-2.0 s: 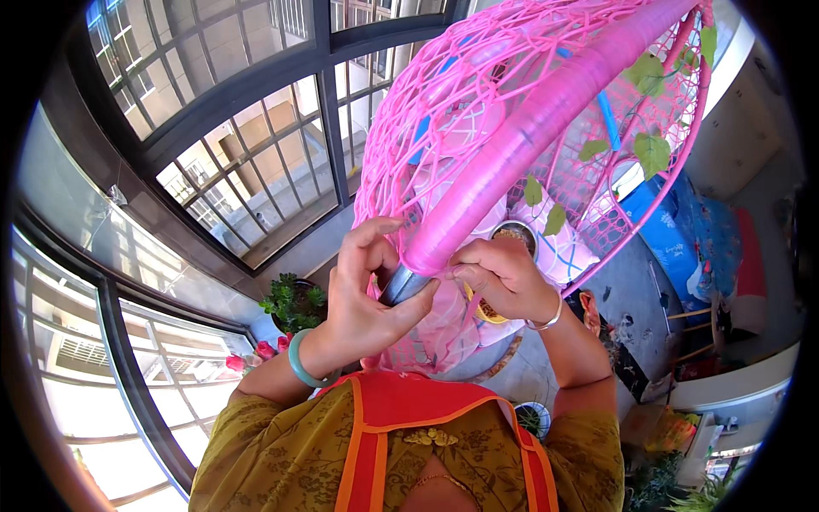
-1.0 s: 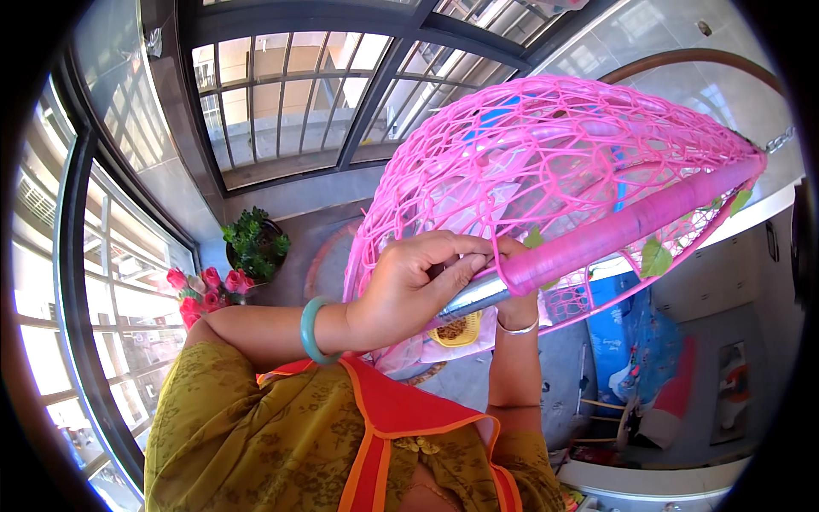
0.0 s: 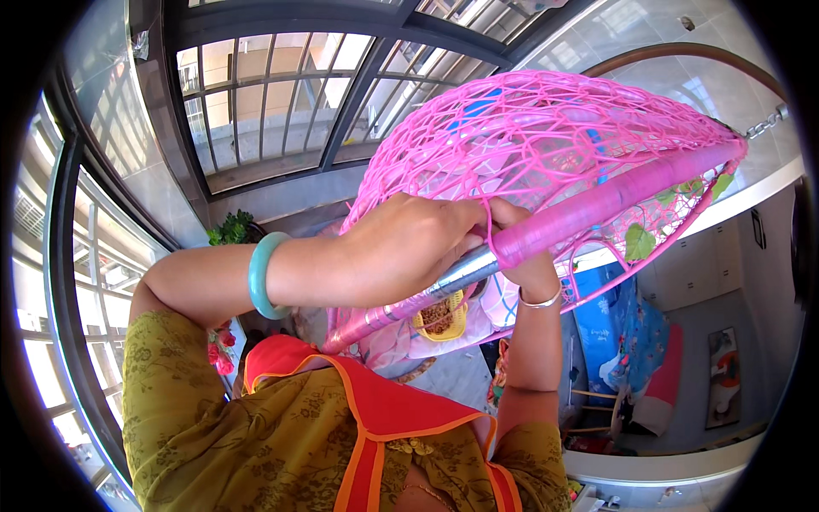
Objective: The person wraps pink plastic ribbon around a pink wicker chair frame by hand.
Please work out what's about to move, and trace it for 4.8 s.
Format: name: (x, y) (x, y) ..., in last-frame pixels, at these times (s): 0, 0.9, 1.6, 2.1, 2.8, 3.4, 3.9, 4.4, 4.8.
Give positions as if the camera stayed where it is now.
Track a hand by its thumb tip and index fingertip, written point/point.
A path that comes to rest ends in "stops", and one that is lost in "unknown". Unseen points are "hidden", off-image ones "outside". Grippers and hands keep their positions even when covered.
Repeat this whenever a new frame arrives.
pink plastic ribbon: (491, 241) (482, 207) (454, 190) (454, 156) (527, 180) (449, 258) (446, 242) (456, 294) (445, 319)
pink wicker hanging chair: (537, 205) (581, 252) (562, 233) (559, 213) (577, 233) (567, 259) (565, 259) (541, 253) (538, 266)
left hand: (460, 244)/(472, 225) (453, 197)/(453, 183) (463, 186)/(430, 183) (452, 150)/(418, 150) (507, 201)/(480, 194) (460, 321)/(462, 317) (449, 310)/(450, 302) (416, 337)/(441, 303) (397, 357)/(419, 324)
right hand: (468, 225)/(472, 223) (541, 234)/(566, 185) (506, 238)/(530, 180) (508, 204)/(527, 152) (520, 203)/(544, 152) (476, 246)/(485, 210) (487, 281)/(503, 264) (457, 255)/(443, 251) (470, 250)/(456, 231)

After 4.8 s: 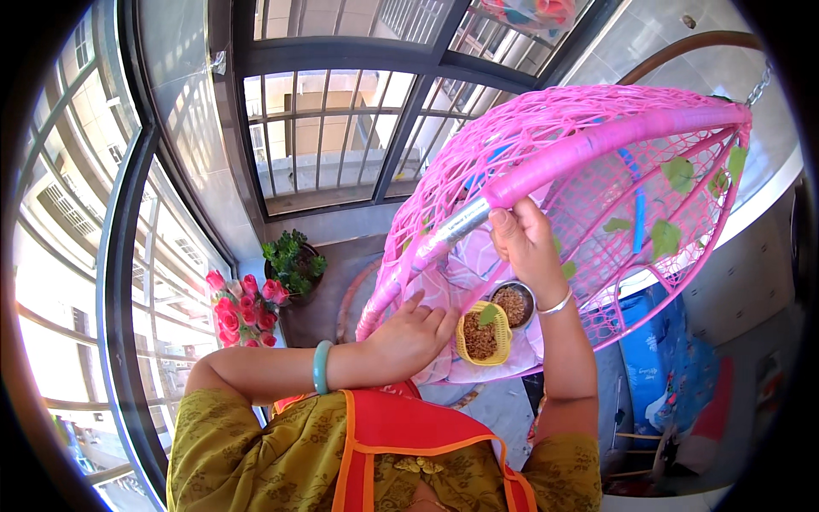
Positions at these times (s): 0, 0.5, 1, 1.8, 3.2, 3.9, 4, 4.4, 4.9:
pink plastic ribbon: (480, 289) (492, 317) (487, 173) (514, 220) (487, 210) (485, 207) (489, 206) (502, 201) (503, 191)
pink wicker hanging chair: (561, 228) (556, 243) (564, 219) (514, 155) (555, 155) (573, 191) (569, 196) (544, 180) (519, 152)
left hand: (434, 338)/(457, 300) (438, 393)/(457, 369) (440, 344)/(439, 334) (492, 233)/(499, 222) (490, 238)/(500, 217) (463, 194)/(479, 199) (467, 189)/(484, 193) (477, 197)/(494, 200) (465, 193)/(478, 181)
right hand: (497, 211)/(487, 202) (488, 178)/(482, 183) (486, 181)/(475, 178) (522, 235)/(510, 245) (507, 228)/(498, 219) (490, 204)/(481, 208) (486, 209)/(482, 211) (483, 203)/(480, 197) (526, 227)/(537, 190)

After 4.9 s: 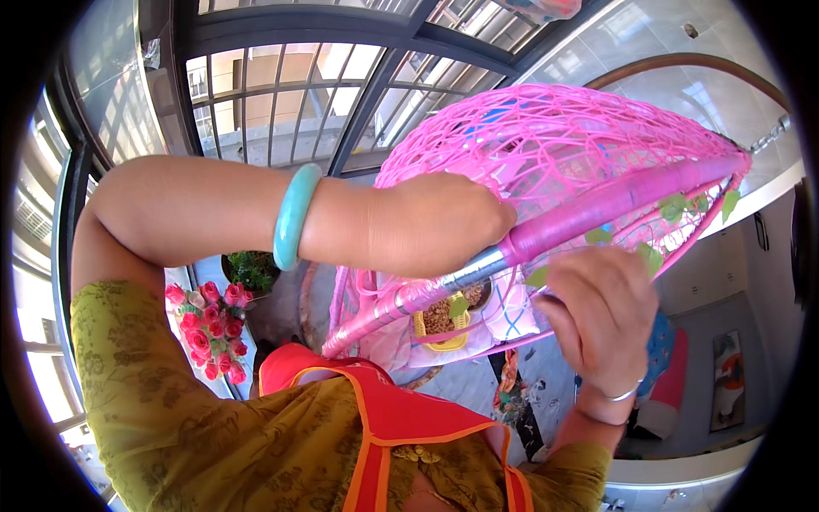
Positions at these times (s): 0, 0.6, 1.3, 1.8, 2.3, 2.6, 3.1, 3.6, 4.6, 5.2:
pink plastic ribbon: (508, 246) (475, 243) (502, 298) (521, 314) (499, 293) (481, 286) (480, 359) (364, 414) (491, 253) (476, 266)
pink wicker hanging chair: (537, 215) (534, 216) (553, 248) (567, 266) (573, 265) (573, 265) (560, 292) (545, 291) (570, 279) (566, 287)
left hand: (464, 245)/(479, 229) (451, 235)/(438, 224) (483, 371)/(486, 363) (519, 379)/(522, 375) (496, 338)/(497, 333) (471, 344)/(464, 342) (447, 390)/(464, 359) (321, 410)/(325, 398) (485, 268)/(492, 215) (475, 286)/(475, 247)
right hand: (535, 305)/(553, 267) (523, 285)/(547, 230) (531, 274)/(547, 225) (538, 300)/(556, 252) (555, 323)/(573, 306) (499, 307)/(490, 304) (511, 314)/(496, 289) (510, 267)/(494, 252) (502, 272)/(492, 258) (485, 273)/(480, 268)

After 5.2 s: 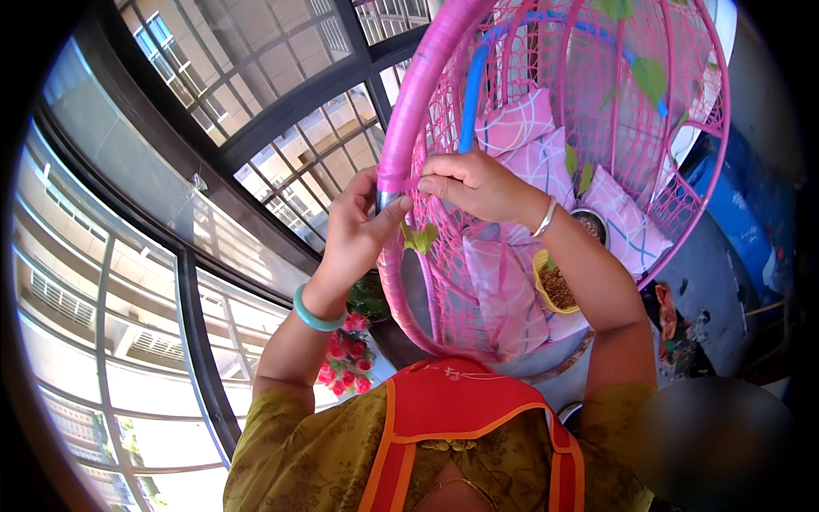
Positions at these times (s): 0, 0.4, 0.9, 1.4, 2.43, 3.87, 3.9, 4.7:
pink plastic ribbon: (409, 187) (391, 188) (392, 172) (388, 178) (359, 181) (413, 214) (415, 215) (423, 214)
pink wicker hanging chair: (557, 160) (539, 163) (528, 160) (542, 137) (498, 138) (503, 139) (503, 139) (523, 146)
left hand: (409, 201)/(400, 172) (365, 199)/(385, 172) (369, 176)/(388, 163) (377, 172)/(385, 181) (342, 187)/(330, 193) (436, 264)/(427, 263) (439, 265)/(430, 262) (464, 278)/(460, 270)
right hand: (423, 188)/(429, 188) (397, 190)/(393, 193) (404, 174)/(398, 172) (380, 170)/(370, 173) (413, 188)/(387, 138) (418, 194)/(391, 153) (420, 194)/(393, 155) (432, 224)/(434, 231)

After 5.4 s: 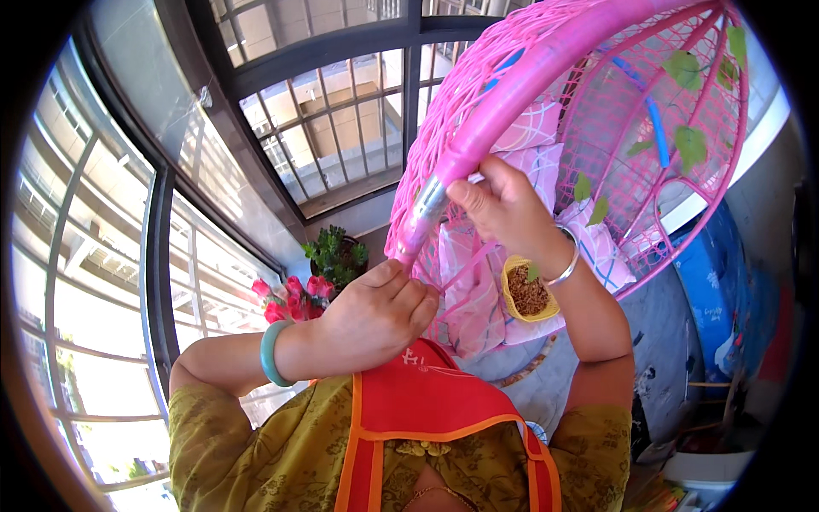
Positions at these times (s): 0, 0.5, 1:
pink plastic ribbon: (463, 266) (402, 270) (441, 312)
pink wicker hanging chair: (569, 160) (547, 181) (552, 166)
left hand: (411, 317)/(419, 299) (340, 344)/(334, 328) (332, 294)/(325, 280)
right hand: (453, 187)/(445, 183) (442, 151)/(430, 151) (436, 139)/(426, 138)

